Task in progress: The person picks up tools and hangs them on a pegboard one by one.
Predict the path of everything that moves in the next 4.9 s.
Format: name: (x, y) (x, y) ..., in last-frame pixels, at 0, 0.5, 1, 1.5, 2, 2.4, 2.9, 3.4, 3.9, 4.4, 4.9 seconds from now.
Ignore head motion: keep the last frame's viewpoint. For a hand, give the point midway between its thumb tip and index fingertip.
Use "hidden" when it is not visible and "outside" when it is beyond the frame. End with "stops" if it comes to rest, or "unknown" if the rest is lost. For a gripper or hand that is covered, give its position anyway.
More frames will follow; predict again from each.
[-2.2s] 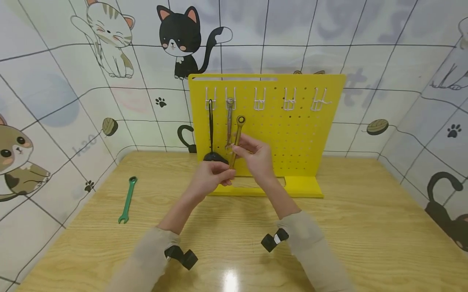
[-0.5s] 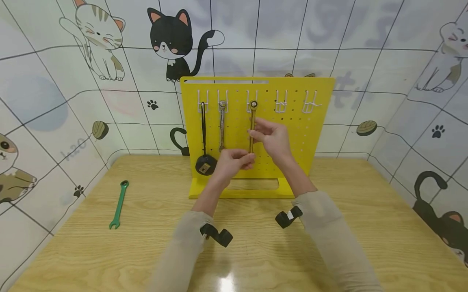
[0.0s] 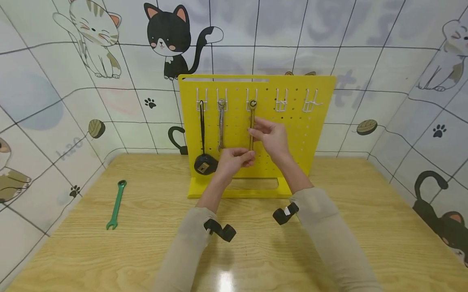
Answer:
left hand: (258, 153) (253, 150) (253, 150) (250, 149) (246, 154) (242, 161) (234, 167) (221, 175) (204, 180) (184, 183) (163, 183)
right hand: (254, 123) (251, 127) (254, 128) (258, 129) (260, 134) (258, 138) (257, 143) (249, 150) (239, 154) (225, 159) (211, 164)

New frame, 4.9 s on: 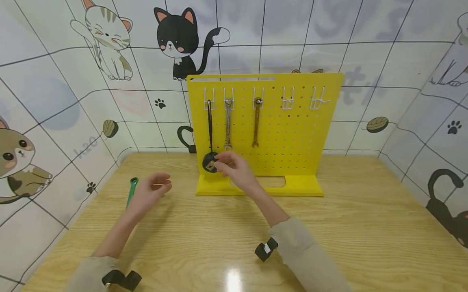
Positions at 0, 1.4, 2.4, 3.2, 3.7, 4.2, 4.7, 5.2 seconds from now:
green combination wrench: (129, 198) (130, 200) (141, 195) (149, 197) (156, 199) (163, 200) (168, 196) (168, 190)
left hand: (173, 180) (131, 208) (134, 214) (142, 213) (153, 214) (160, 216) (166, 216) (170, 212)
right hand: (219, 161) (202, 171) (192, 176) (175, 188) (168, 191) (167, 198) (170, 195) (170, 187)

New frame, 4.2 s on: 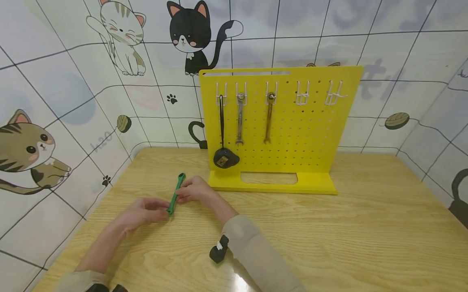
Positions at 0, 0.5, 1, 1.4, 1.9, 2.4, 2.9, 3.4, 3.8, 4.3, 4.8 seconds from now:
green combination wrench: (175, 195) (180, 191) (180, 185) (181, 178) (191, 168) (211, 159) (232, 149) (252, 147) (270, 139) (287, 133) (299, 127)
left hand: (172, 210) (178, 210) (182, 207) (188, 201) (197, 195) (215, 186) (234, 176) (251, 174) (266, 165) (283, 160) (295, 155)
right hand: (178, 193) (182, 189) (182, 181) (182, 174) (193, 165) (213, 156) (235, 146) (254, 143) (272, 136) (290, 131) (301, 125)

